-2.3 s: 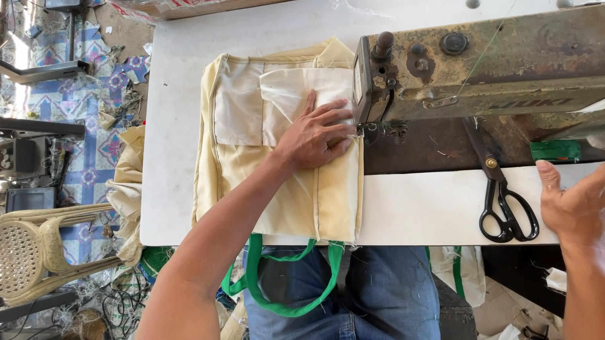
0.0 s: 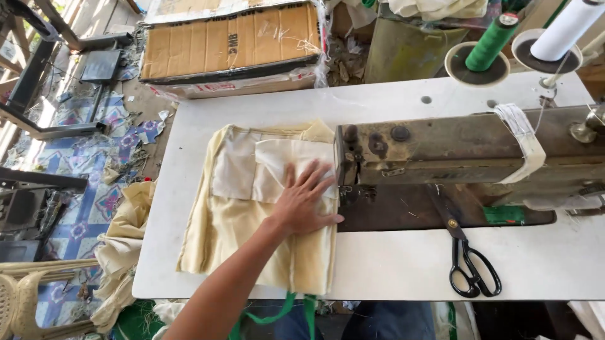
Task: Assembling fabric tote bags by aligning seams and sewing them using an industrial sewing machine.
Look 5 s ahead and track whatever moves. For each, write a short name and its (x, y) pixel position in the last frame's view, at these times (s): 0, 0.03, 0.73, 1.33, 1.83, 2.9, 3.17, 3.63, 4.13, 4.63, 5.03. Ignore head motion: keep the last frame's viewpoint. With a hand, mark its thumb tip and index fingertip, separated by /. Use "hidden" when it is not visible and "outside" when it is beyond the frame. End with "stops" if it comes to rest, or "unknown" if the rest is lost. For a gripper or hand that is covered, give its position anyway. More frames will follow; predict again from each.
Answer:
cream tote bag with green handles: (263, 208) (260, 210) (215, 239) (230, 221) (221, 229) (225, 225) (225, 225) (225, 225) (225, 225) (222, 226) (226, 222)
white fabric pocket piece: (293, 168) (291, 170) (261, 222) (262, 240) (266, 244) (266, 317) (262, 318) (260, 318) (250, 318) (260, 280) (266, 273)
left hand: (343, 223)/(335, 180) (337, 226)/(333, 184) (288, 271)/(292, 260) (246, 304)/(254, 290) (249, 230)/(241, 223) outside outside (226, 330)/(229, 319) (222, 333)/(217, 327) (227, 269)/(227, 266) (231, 264)/(230, 262)

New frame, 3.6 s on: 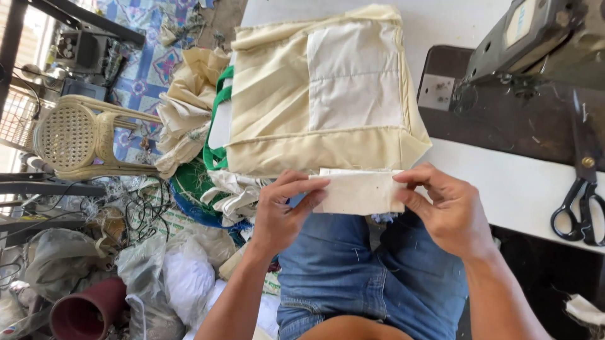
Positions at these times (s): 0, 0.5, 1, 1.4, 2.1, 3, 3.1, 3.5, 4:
cream tote bag with green handles: (321, 96) (321, 96) (318, 93) (318, 92) (313, 93) (110, 122) (167, 119) (352, 83) (357, 81)
white fabric pocket piece: (359, 192) (352, 188) (348, 161) (350, 158) (347, 169) (163, 193) (247, 172) (408, 134) (415, 128)
left hand: (322, 193)/(330, 183) (320, 195)/(320, 187) (314, 142)/(313, 139) (315, 140)/(313, 137) (313, 152)/(311, 139) (136, 57)/(174, 85) outside (433, 103)/(432, 97) (430, 113)/(474, 41)
right hand: (400, 194)/(400, 182) (394, 187)/(393, 183) (378, 136)/(381, 137) (380, 132)/(381, 132) (377, 142)/(388, 148) (223, 162)/(219, 163) (289, 124)/(283, 126) (426, 162)/(422, 163) (426, 156)/(436, 148)

